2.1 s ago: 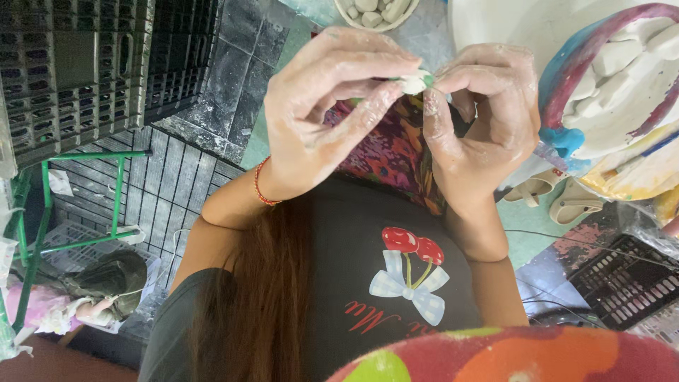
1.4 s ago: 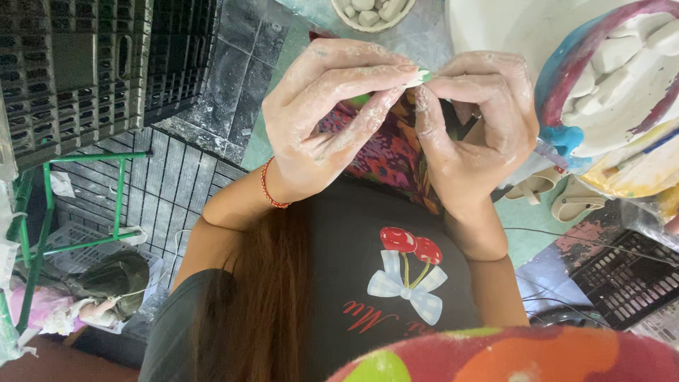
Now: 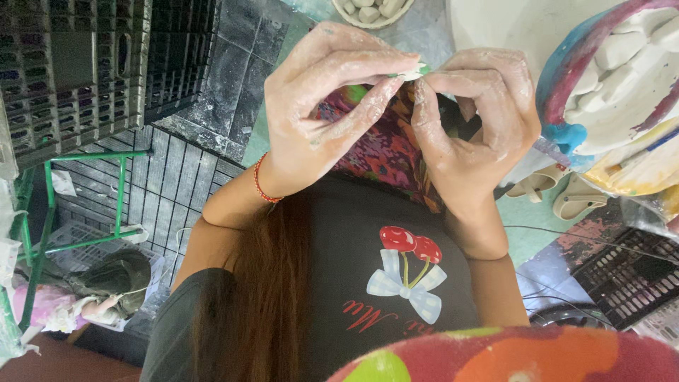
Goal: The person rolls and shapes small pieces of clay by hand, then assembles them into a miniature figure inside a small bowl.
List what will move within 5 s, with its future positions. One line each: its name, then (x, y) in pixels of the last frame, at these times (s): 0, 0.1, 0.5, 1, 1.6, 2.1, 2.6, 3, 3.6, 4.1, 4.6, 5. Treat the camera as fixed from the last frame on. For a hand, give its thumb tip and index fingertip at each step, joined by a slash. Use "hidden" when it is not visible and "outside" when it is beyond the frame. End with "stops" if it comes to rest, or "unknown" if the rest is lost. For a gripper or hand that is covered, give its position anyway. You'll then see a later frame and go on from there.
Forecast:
small white clay piece with green coating: (413, 72) (408, 72) (407, 79) (397, 76) (401, 81) (399, 78) (402, 75) (392, 79) stops
left hand: (390, 86)/(400, 58) (387, 87)/(399, 58) (386, 84)/(400, 67) (379, 79)/(392, 63) (384, 97)/(382, 65) (383, 90)/(369, 67) (386, 87)/(376, 62) (376, 89)/(360, 62) (380, 92)/(363, 69) (382, 92)/(361, 69) (373, 89)/(351, 67) (383, 95)/(364, 74)
right hand: (421, 81)/(433, 83) (421, 83)/(433, 85) (421, 90)/(438, 97) (429, 91)/(427, 98) (418, 89)/(435, 81) (418, 85)/(434, 78) (422, 75)/(437, 89) (426, 91)/(433, 84) (407, 85)/(418, 84) (409, 86)/(423, 83) (412, 90)/(422, 77) (407, 86)/(421, 78)

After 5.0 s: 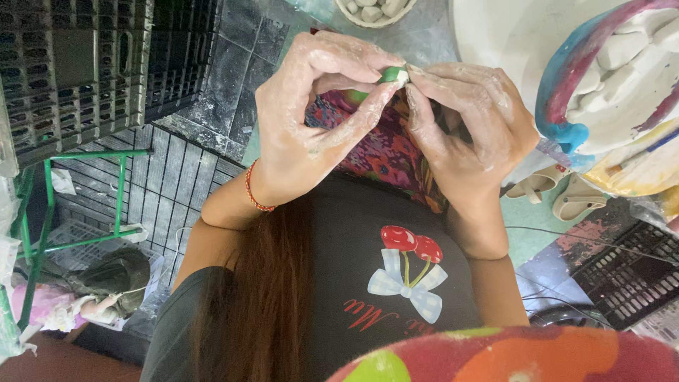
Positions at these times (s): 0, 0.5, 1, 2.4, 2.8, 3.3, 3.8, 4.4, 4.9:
small white clay piece with green coating: (395, 76) (392, 77) (393, 79) (400, 91) (402, 85) (409, 88) (404, 90) (401, 102) (399, 100)
left hand: (385, 93)/(365, 72) (382, 94)/(358, 70) (380, 89)/(345, 68) (385, 98)/(394, 76) (387, 99)/(402, 64) (393, 106)/(412, 68) (390, 105)/(407, 72) (389, 112)/(404, 84) (384, 106)/(399, 84)
right hand: (409, 85)/(422, 77) (408, 88)/(423, 75) (412, 85)/(426, 78) (412, 98)/(431, 88) (416, 95)/(435, 92) (417, 89)/(442, 86) (407, 103)/(435, 96) (402, 116)/(428, 106) (401, 107)/(427, 103)

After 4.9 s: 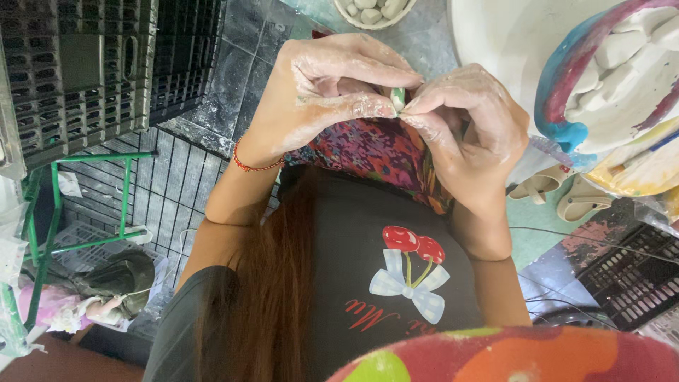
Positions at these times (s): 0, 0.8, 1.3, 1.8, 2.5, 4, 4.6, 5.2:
small white clay piece with green coating: (398, 100) (397, 103) (392, 85) (395, 97) (393, 96) (388, 83) (400, 100) (400, 100)
left hand: (383, 106)/(397, 84) (384, 110)/(393, 89) (381, 95)/(397, 70) (386, 107)/(396, 85) (384, 105)/(395, 87) (372, 89)/(392, 60) (389, 114)/(398, 88) (390, 119)/(400, 87)
right hand: (400, 107)/(425, 102) (404, 105)/(432, 102) (402, 115)/(428, 109) (395, 110)/(430, 101) (399, 112)/(429, 111) (382, 128)/(406, 118) (410, 103)/(442, 101) (414, 106)/(438, 106)

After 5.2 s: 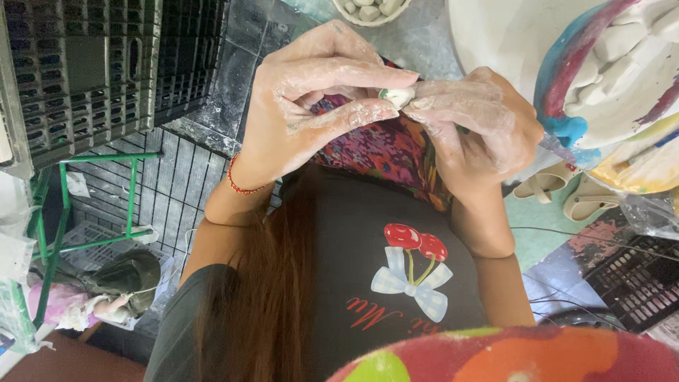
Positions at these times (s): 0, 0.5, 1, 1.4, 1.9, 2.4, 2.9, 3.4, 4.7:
small white clay piece with green coating: (398, 97) (399, 99) (399, 101) (396, 99) (392, 91) (384, 83) (386, 84) (395, 94) (400, 95)
left hand: (389, 116)/(398, 83) (388, 116)/(398, 85) (388, 119)/(403, 80) (387, 116)/(399, 83) (379, 104)/(386, 78) (372, 89)/(380, 64) (367, 83)/(386, 71) (385, 108)/(407, 82) (391, 105)/(415, 81)
right hand: (413, 103)/(437, 102) (412, 103)/(439, 101) (413, 105)/(441, 104) (410, 95)/(432, 96) (404, 110)/(428, 107) (382, 126)/(407, 117) (391, 114)/(416, 108) (392, 109)/(426, 99) (407, 99)/(433, 102)

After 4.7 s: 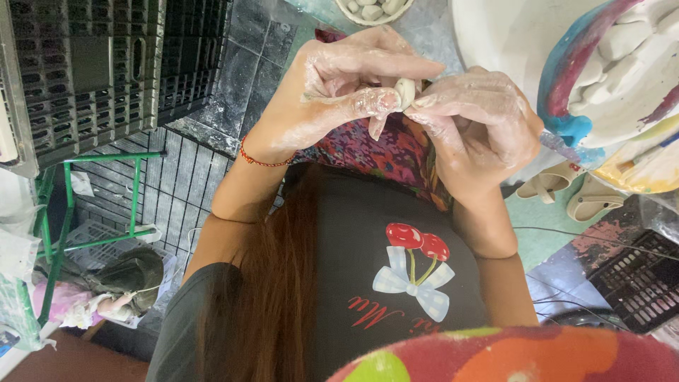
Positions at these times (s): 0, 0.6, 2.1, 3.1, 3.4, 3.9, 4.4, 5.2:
small white clay piece with green coating: (404, 93) (408, 88) (403, 86) (406, 93) (406, 91) (401, 73) (408, 74) (401, 73)
left hand: (395, 104)/(419, 80) (398, 109)/(424, 73) (391, 99)/(412, 65) (395, 106)/(416, 79) (395, 100)/(418, 74) (384, 75)/(411, 50) (388, 89)/(403, 55) (387, 90)/(401, 51)
right hand: (411, 98)/(437, 101) (412, 90)/(436, 94) (406, 97)/(427, 93) (409, 100)/(432, 97) (412, 92)/(430, 93) (410, 101)/(431, 101) (384, 104)/(446, 79) (414, 85)/(442, 86)

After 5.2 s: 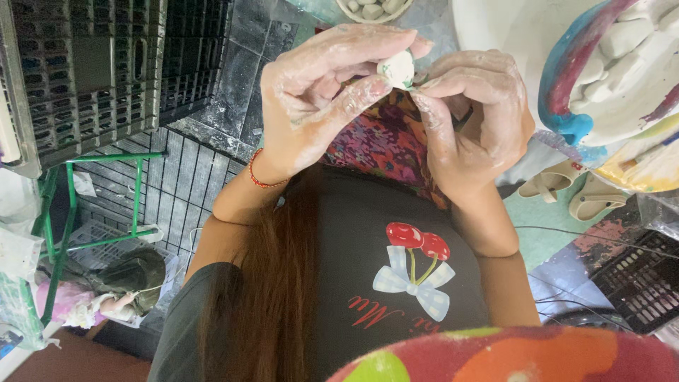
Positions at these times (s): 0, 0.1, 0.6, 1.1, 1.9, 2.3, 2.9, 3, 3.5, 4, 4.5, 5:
small white clay piece with green coating: (398, 70) (395, 68) (390, 65) (395, 69) (395, 65) (391, 69) (401, 80) (402, 81) (410, 90) (409, 94) stops
left hand: (383, 88)/(397, 48) (380, 84)/(394, 45) (374, 79)/(389, 45) (384, 85)/(399, 52) (379, 74)/(396, 37) (376, 70)/(393, 41) (389, 90)/(398, 43) (388, 91)/(400, 47) (391, 102)/(400, 61) (393, 104)/(402, 65) (393, 106)/(403, 66) (394, 103)/(406, 75)
right hand: (411, 82)/(439, 83) (414, 83)/(441, 83) (422, 78)/(439, 73) (407, 78)/(422, 71) (415, 73)/(430, 77) (406, 88)/(425, 85) (411, 88)/(439, 86) (414, 89)/(441, 88) (415, 104)/(442, 107) (413, 110)/(442, 109) (416, 108)/(444, 109) (420, 107)/(453, 103)

